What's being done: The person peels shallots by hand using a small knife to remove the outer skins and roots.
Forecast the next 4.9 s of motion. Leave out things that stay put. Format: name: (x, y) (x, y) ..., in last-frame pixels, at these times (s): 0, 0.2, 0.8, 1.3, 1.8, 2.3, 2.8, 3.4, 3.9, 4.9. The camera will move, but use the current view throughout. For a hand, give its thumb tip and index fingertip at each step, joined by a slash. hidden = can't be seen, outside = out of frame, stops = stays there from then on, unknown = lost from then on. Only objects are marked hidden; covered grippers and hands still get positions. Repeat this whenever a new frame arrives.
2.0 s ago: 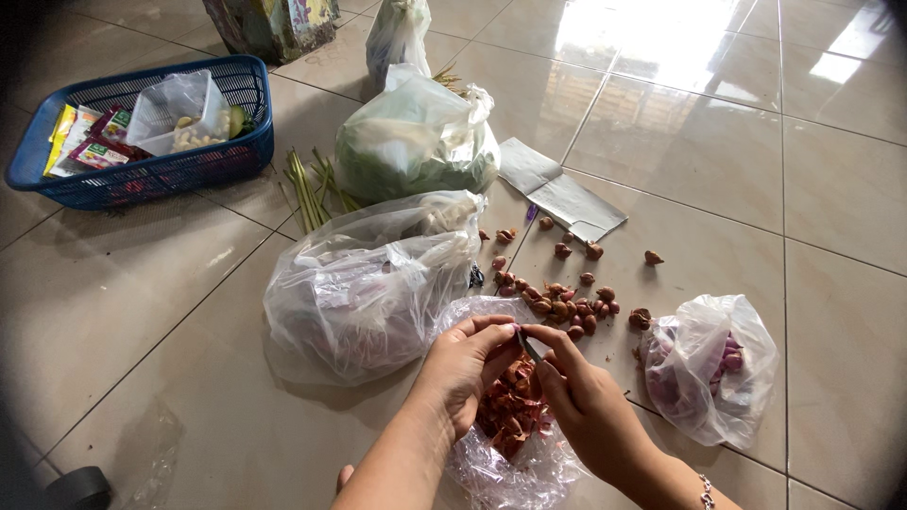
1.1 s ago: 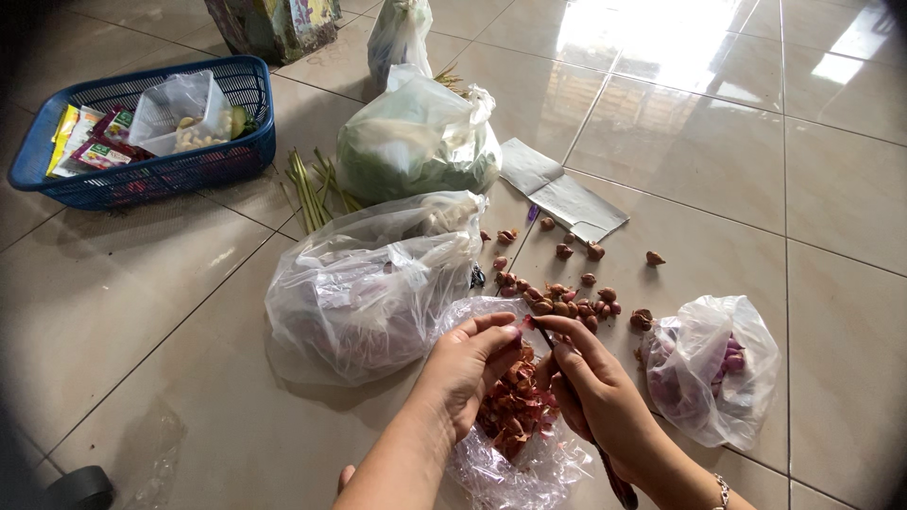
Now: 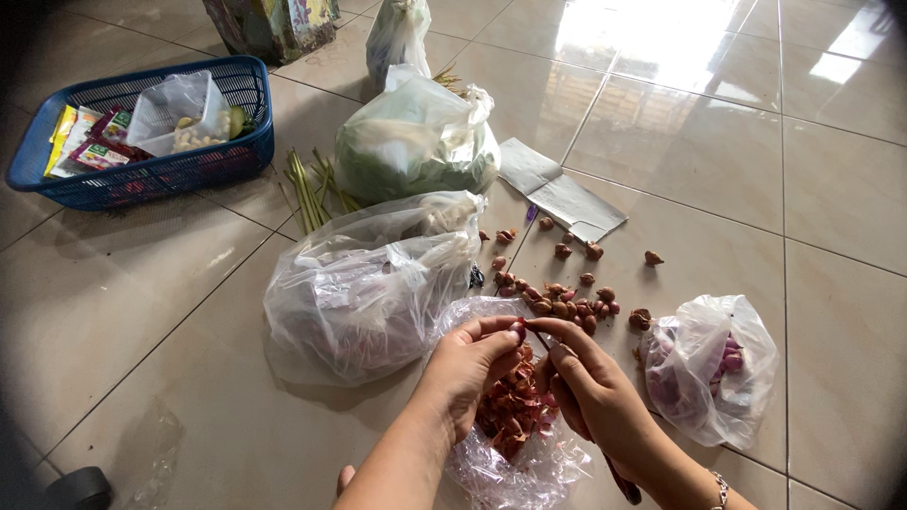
small knife with dark red handle: (581, 401) (579, 400) (591, 411) (604, 415) (672, 355) (728, 305) (579, 364) (577, 367) (614, 405) (596, 405)
small purple shallot: (517, 329) (518, 333) (511, 337) (506, 338) (538, 346) hidden hidden hidden hidden hidden
reddish-brown shallot: hidden hidden hidden hidden hidden (563, 351) (563, 351) (566, 347) (547, 342) (535, 349)
left hand: (511, 336)/(516, 324) (511, 336)/(517, 327) (514, 342)/(518, 330) (502, 337)/(500, 330) (526, 344)/(531, 347) (480, 328)/(489, 332) (487, 327)/(496, 332) (496, 333)/(503, 339) (536, 348)/(533, 326) (513, 335)/(531, 341)
right hand: (556, 353)/(533, 325) (556, 355)/(533, 327) (564, 346)/(541, 326) (544, 372)/(549, 370) (541, 360)/(535, 347) (714, 332)/(735, 312) (576, 376)/(564, 344) (570, 392)/(570, 344) (562, 358)/(547, 336) (558, 341)/(551, 345)

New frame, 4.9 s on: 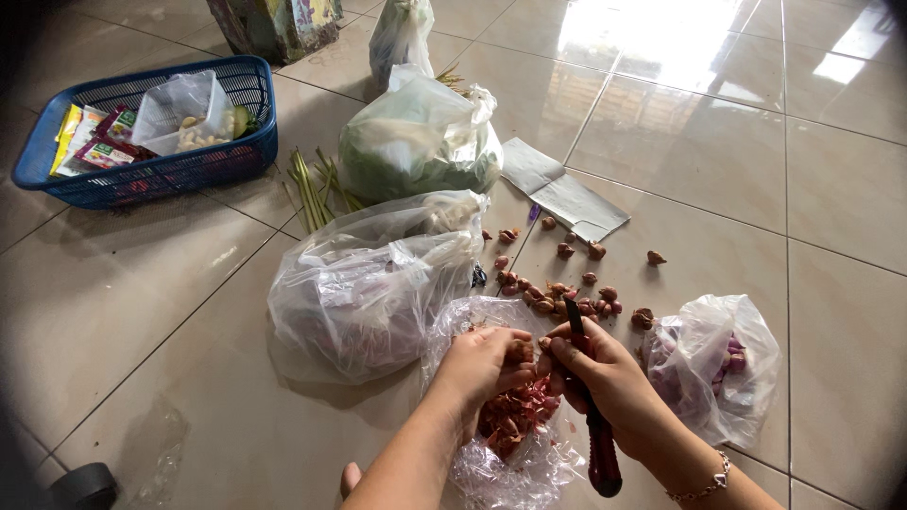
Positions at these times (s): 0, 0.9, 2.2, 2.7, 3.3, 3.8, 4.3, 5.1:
small knife with dark red handle: (594, 404) (591, 412) (607, 387) (596, 396) (531, 347) (531, 346) (576, 407) (581, 403)
reddish-brown shallot: (533, 347) (533, 351) (501, 300) (523, 314) (509, 328) (510, 330) (512, 325) (518, 338)
left hand: (511, 334)/(529, 340) (527, 352)/(524, 348) (497, 298)/(502, 286) (518, 319)/(527, 304) (510, 331)/(513, 318) (510, 331)/(508, 322) (511, 327)/(513, 316) (522, 343)/(525, 326)
right hand: (556, 339)/(548, 343) (543, 351)/(537, 357) (559, 329)/(555, 344) (560, 345)/(558, 316) (536, 358)/(521, 316) (535, 354)/(518, 320) (549, 338)/(523, 320) (559, 334)/(534, 312)

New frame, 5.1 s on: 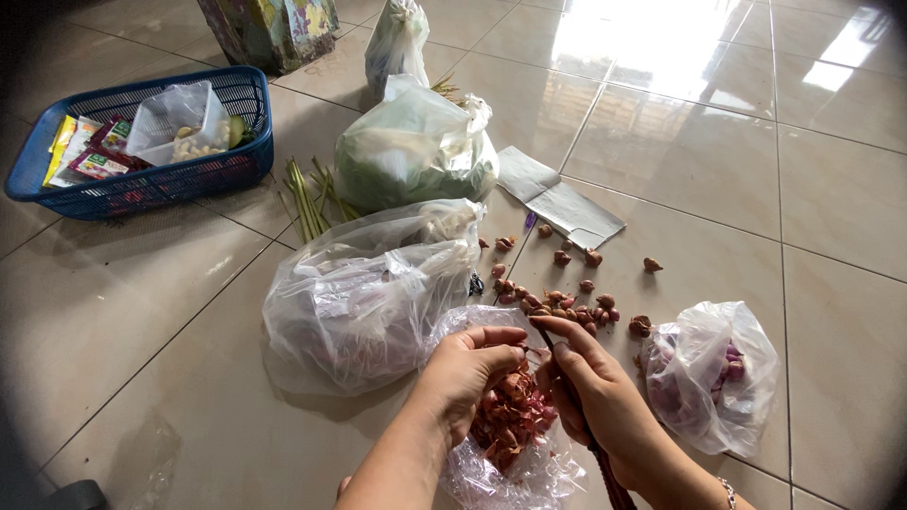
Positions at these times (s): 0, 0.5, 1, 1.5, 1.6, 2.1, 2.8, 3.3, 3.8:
small knife with dark red handle: (581, 415) (529, 361) (579, 414) (580, 413) (580, 413) (593, 414) (597, 417) (571, 418) (568, 417)
reddish-brown shallot: (516, 348) (505, 338) (504, 335) (507, 334) (507, 334) (509, 340) stops
left hand: (520, 353)/(523, 336) (509, 345)/(505, 322) (505, 344)/(506, 322) (507, 341)/(514, 325) (509, 340)/(514, 323) (505, 341)/(508, 332) (505, 341)/(505, 333) (509, 345)/(505, 337) (509, 348)/(506, 342)
right hand: (557, 345)/(533, 322) (540, 376)/(519, 334) (550, 354)/(523, 341) (551, 360)/(525, 340) (550, 357)/(526, 339) (566, 340)/(542, 326) (567, 345)/(545, 336) (541, 360)/(519, 334) (537, 357)/(519, 346)

